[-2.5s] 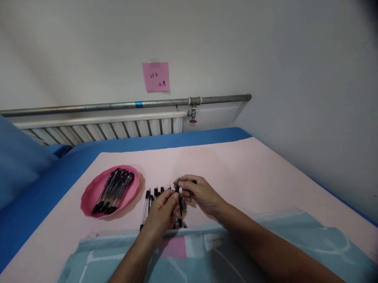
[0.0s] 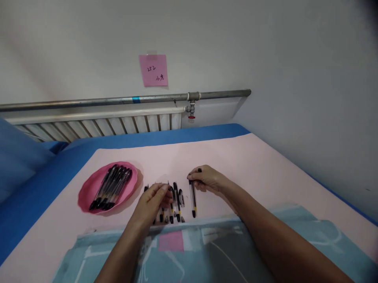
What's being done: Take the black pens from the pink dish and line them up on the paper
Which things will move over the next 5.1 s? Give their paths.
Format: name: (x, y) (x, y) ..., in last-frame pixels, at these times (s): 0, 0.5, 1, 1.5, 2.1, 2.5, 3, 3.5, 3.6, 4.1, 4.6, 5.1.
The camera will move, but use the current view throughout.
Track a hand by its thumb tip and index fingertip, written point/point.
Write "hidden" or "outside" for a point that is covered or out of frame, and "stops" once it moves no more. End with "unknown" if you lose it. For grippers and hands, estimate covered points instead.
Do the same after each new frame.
black pen with clear barrel: (193, 198) (187, 200) stops
thin black ink refill: (194, 196) (189, 198) (193, 197) (191, 197) (187, 200) (187, 200) (187, 200) hidden hidden hidden hidden hidden
clear pen cap with black clip: (199, 171) (191, 175) (194, 180) (195, 193) (194, 192) (194, 190) (189, 188) stops
left hand: (168, 185)/(171, 190) (171, 186)/(172, 192) (171, 187)/(172, 193) (172, 190)/(173, 198) (174, 193)/(175, 200) (175, 194)/(176, 201) (175, 196)/(175, 201) (171, 194)/(171, 198) (169, 193)/(169, 196) (161, 187)/(161, 190) (159, 189)/(158, 192) (160, 190)/(160, 195)
right hand: (188, 177)/(190, 179) (183, 181)/(183, 183) (193, 188)/(189, 188) (201, 202)/(200, 206) (197, 202)/(193, 205) (195, 200)/(192, 200) (196, 196)/(192, 195) (206, 204)/(203, 206) (207, 208)/(204, 208) (197, 212)/(194, 212) (196, 212)/(192, 212) (189, 217)/(183, 215)

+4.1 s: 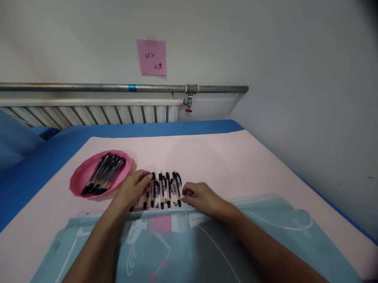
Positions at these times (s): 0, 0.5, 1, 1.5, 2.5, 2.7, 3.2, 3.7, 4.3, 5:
clear pen cap with black clip: hidden hidden hidden hidden hidden hidden hidden hidden (191, 174) (205, 178)
left hand: (153, 174)/(153, 178) (151, 175)/(151, 179) (152, 177)/(152, 182) (149, 175)/(150, 179) (107, 166)/(102, 163) (106, 164)/(102, 163) (110, 166)/(108, 166) unknown
right hand: (186, 198)/(184, 198) (186, 198)/(181, 198) (179, 202)/(173, 201) (184, 192)/(180, 194) (185, 188)/(183, 193) (185, 188)/(183, 193) (186, 189)/(184, 194) (186, 180)/(182, 183) (190, 173)/(182, 178) (190, 175)/(193, 177)

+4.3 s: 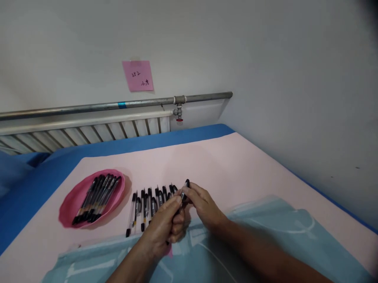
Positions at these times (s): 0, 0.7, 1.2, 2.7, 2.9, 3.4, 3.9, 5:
black pen with clear barrel: (181, 200) (179, 202) (180, 202) (179, 203) (178, 203) (179, 203) (179, 203) (172, 220)
thin black ink refill: hidden hidden hidden hidden hidden (185, 193) (184, 195) (176, 214)
clear pen cap with black clip: (186, 187) (200, 191) (199, 191) (200, 192) (199, 192) (203, 189) (199, 192) (193, 193)
left hand: (181, 196)/(185, 195) (183, 200)/(185, 201) (182, 200)/(184, 206) (182, 200)/(183, 206) (182, 200)/(182, 206) (183, 201)/(185, 208) (183, 202)/(185, 208) (180, 200)/(181, 211)
right hand: (184, 187)/(177, 193) (184, 189)/(188, 190) (183, 190)/(185, 190) (182, 191)/(186, 192) (182, 191)/(184, 191) (186, 185)/(188, 187) (186, 190)/(188, 191) (177, 194)/(179, 197)

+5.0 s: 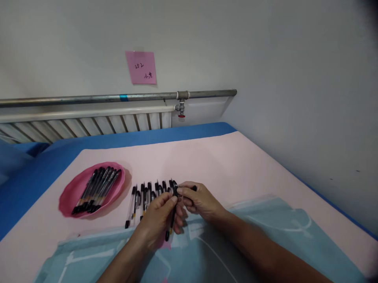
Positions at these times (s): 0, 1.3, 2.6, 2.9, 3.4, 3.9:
black pen with clear barrel: (172, 214) (180, 198) stops
thin black ink refill: (175, 208) (183, 197) (182, 196) (182, 196) (182, 196) hidden
clear pen cap with black clip: (194, 188) (185, 176) (190, 188) (191, 197) (185, 188) (181, 190)
left hand: (180, 195)/(181, 205) (160, 186)/(163, 190) (159, 188)/(160, 194) (159, 189)/(159, 196) (158, 190)/(160, 196) (148, 185)/(150, 188)
right hand: (177, 189)/(179, 191) (175, 180)/(181, 184) (184, 193)/(186, 196) (185, 203)/(188, 206) (189, 193)/(184, 190) (186, 191)/(182, 191)

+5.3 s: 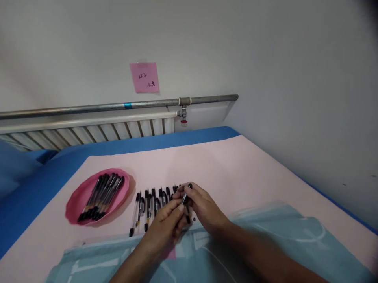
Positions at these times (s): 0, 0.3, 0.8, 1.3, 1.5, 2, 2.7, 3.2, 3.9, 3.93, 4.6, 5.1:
black pen with clear barrel: (182, 203) (183, 204) (178, 203) (179, 204) (181, 203) (181, 204) (205, 188) (197, 189) (192, 199) (192, 199) (192, 192) (180, 196)
thin black ink refill: hidden hidden hidden hidden hidden hidden hidden hidden hidden hidden (196, 184) (205, 193)
clear pen cap with black clip: (188, 191) (189, 191) (192, 191) (196, 191) (196, 191) (197, 191) (218, 178) (211, 180) (214, 181) (215, 181) (211, 181) (208, 183)
left hand: (185, 203)/(188, 203) (186, 202)/(189, 207) (183, 203)/(187, 199) (183, 204)/(185, 207) (183, 201)/(184, 211) (184, 202)/(182, 210) (203, 185)/(203, 191) (196, 188)/(196, 195) (189, 191)/(196, 199) (189, 191)/(196, 199) (190, 192)/(194, 200) (186, 189)/(188, 194)
right hand: (186, 187)/(178, 191) (186, 187)/(180, 193) (191, 184)/(191, 187) (184, 192)/(185, 196) (183, 192)/(182, 192) (184, 190)/(184, 191) (202, 175)/(203, 178) (197, 178)/(195, 181) (200, 178)/(198, 180) (201, 176)/(199, 178) (196, 183)/(196, 184) (212, 170)/(216, 172)

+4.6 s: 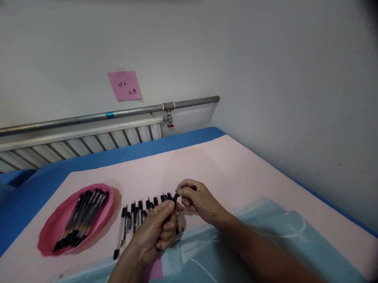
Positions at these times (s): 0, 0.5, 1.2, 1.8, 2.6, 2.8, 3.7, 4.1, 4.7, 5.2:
black pen with clear barrel: (174, 203) (162, 209) (170, 225) (189, 207) (179, 211) stops
thin black ink refill: (177, 193) (187, 201) (173, 221) (190, 208) (182, 211) (181, 210) (181, 210) (181, 210) (181, 210) hidden
clear pen cap with black clip: (193, 188) (190, 190) (186, 194) (193, 182) (185, 190) (187, 196) (192, 216) (191, 215) (185, 205) (182, 205)
left hand: (173, 202)/(178, 209) (169, 199)/(173, 204) (177, 204)/(179, 211) (157, 195)/(160, 197) (159, 197)/(162, 202) (160, 198)/(162, 204) (162, 203)/(162, 209) (161, 204)/(162, 211) (160, 205)/(160, 212) (96, 198)/(98, 197)
right hand: (178, 191)/(178, 192) (194, 175)/(198, 177) (171, 197)/(174, 201) (183, 188)/(188, 190) (177, 195)/(179, 198) (180, 200)/(181, 204) (194, 228)/(194, 226) (191, 226)/(193, 225) (188, 206)/(186, 206) (188, 196)/(184, 198)

